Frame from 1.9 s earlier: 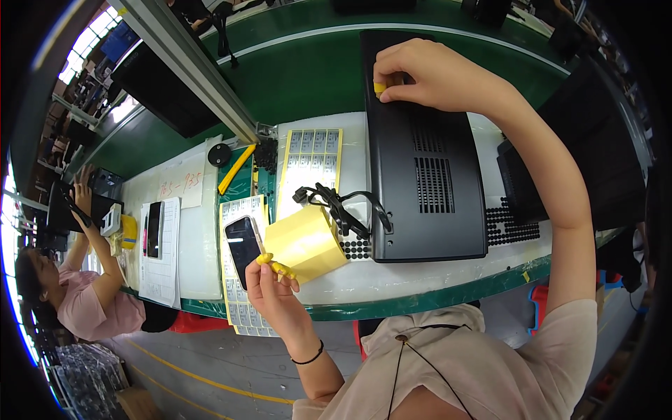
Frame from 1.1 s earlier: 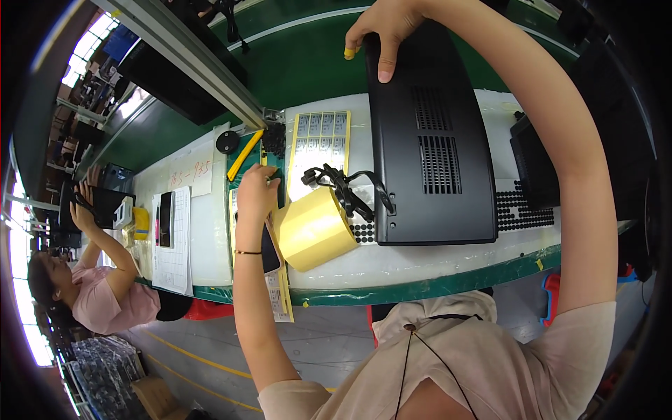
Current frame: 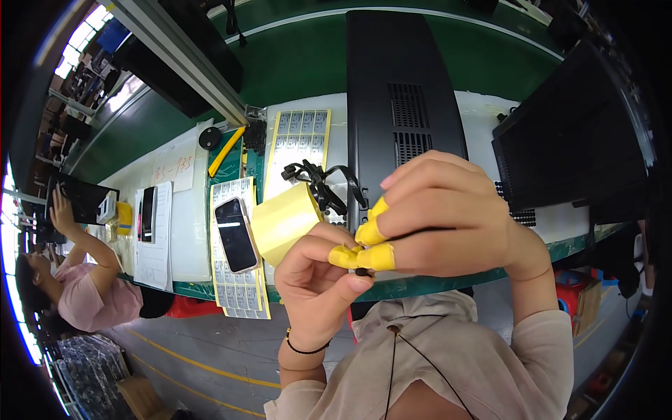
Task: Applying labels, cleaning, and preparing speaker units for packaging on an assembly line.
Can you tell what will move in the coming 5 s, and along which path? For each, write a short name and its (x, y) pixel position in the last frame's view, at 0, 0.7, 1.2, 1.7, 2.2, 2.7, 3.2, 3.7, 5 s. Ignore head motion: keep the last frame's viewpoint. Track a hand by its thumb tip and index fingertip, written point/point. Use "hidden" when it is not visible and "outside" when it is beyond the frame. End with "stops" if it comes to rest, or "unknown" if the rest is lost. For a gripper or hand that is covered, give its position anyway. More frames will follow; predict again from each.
small black rubber plug: (362, 272) (409, 279) (374, 186) (367, 189) hidden hidden hidden hidden hidden
small black rubber plug: hidden hidden (335, 267) (339, 266) (340, 270) (347, 247) (364, 220) (368, 219) (346, 230)
left hand: (372, 281)/(344, 259) (406, 292)/(393, 275) (338, 276)/(290, 242) (342, 275)/(290, 252) (340, 280)/(290, 256) (342, 255)/(299, 243) (350, 229)/(327, 202) (343, 234)/(353, 208) (349, 260)/(346, 241)
right hand: (390, 263)/(382, 256) (420, 264)/(424, 277) (390, 188)/(391, 176) (384, 184)/(383, 172) (370, 182)/(346, 143) (370, 185)/(346, 139) (365, 179)/(350, 138) (359, 185)/(344, 139) (364, 160)/(355, 129)

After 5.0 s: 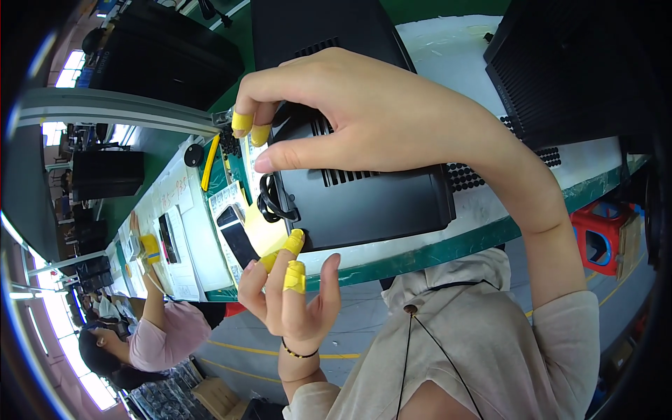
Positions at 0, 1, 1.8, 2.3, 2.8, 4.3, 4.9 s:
black speaker unit with power cord: (344, 131) (344, 72) outside outside hidden hidden hidden
black speaker unit: (168, 61) (168, 61) (168, 61) (168, 61) (184, 39) (346, 25) (378, 22)
left hand: (321, 257)/(292, 251) (374, 213)/(284, 187) outside (181, 21)/(166, 35) (121, 35)/(115, 74) (407, 160)/(261, 130) (331, 189)/(330, 174)
right hand: (268, 169)/(260, 131) (425, 222)/(427, 136) unknown

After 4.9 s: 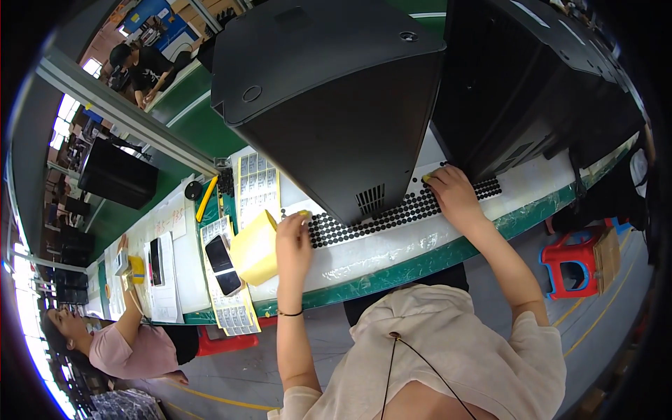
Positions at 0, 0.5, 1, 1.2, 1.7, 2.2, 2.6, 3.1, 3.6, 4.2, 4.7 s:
round black rubber foot pad: hidden hidden (454, 75) (397, 32) (408, 49) (413, 53) (409, 51) (405, 46) stops
round black rubber foot pad: hidden hidden (297, 196) (302, 198) (270, 204) (246, 116) (264, 109) stops
round black rubber foot pad: hidden hidden hidden hidden (420, 36) (441, 34) (436, 33) outside outside outside outside
round black rubber foot pad: hidden hidden hidden hidden hidden hidden hidden hidden (220, 40) (234, 19) (242, 14)
left hand: (303, 226)/(302, 214) (316, 225)/(317, 218) (299, 200)/(292, 200) (298, 203)/(291, 201) (266, 206)/(259, 204) (224, 119)/(205, 110) (242, 111)/(236, 106) (210, 100)/(202, 83) (218, 46)/(205, 24) (233, 21)/(226, 6) (237, 14)/outside
right hand: (436, 190)/(429, 181) (430, 186)/(428, 182) (454, 83)/(464, 71) (415, 40)/(420, 22) (418, 43)/(433, 29) (431, 35)/(438, 15) (447, 35)/(444, 22) outside outside outside outside

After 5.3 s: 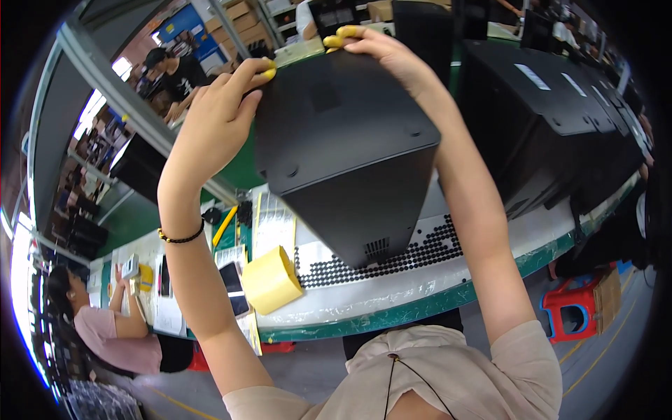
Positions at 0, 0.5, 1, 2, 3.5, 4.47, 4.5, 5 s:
black speaker unit: (349, 152) (349, 152) (349, 152) (349, 152) (371, 218) (376, 217) (375, 217) (358, 153)
curled yellow label backing sheet: (271, 280) (271, 279) (302, 306) (355, 311) (289, 299) (291, 300) (291, 301) (321, 258)
white printed product label: hidden hidden hidden (366, 308) (369, 201) (379, 214) (379, 212) (330, 81)
round black rubber foot pad: (414, 131) (414, 131) (414, 131) (414, 131) (484, 281) (491, 290) (491, 290) (435, 98)
round black rubber foot pad: (292, 170) (292, 170) (292, 170) (292, 170) hidden hidden hidden (317, 128)
round black rubber foot pad: (269, 78) hidden hidden hidden (264, 108) (272, 109) (271, 109) hidden
left hand: (255, 90)/(266, 69) (251, 266)/(238, 270) (287, 339)/(262, 329) (355, 318)/(353, 295) (341, 327)/(326, 340) (339, 335)/(322, 350) (341, 334)/(323, 349) (280, 217)/(275, 201)
right hand: (351, 48)/(339, 35) (426, 34)/(421, 24) (365, 313)/(358, 264) (369, 306)/(373, 296) (342, 144)/(307, 96) (357, 177)/(318, 133) (357, 178)/(317, 137) (306, 73)/(303, 61)

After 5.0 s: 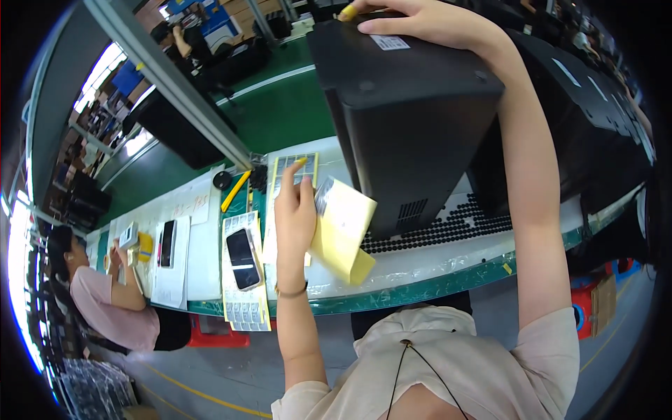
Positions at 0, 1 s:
curled yellow label backing sheet: (342, 229) (324, 208)
white printed product label: (390, 41) (402, 48)
round black rubber foot pad: (481, 76) (500, 90)
round black rubber foot pad: (366, 86) (392, 104)
left hand: (305, 182)/(299, 166) (259, 196)/(259, 194)
right hand: (368, 28)/(357, 21) (546, 204)/(549, 189)

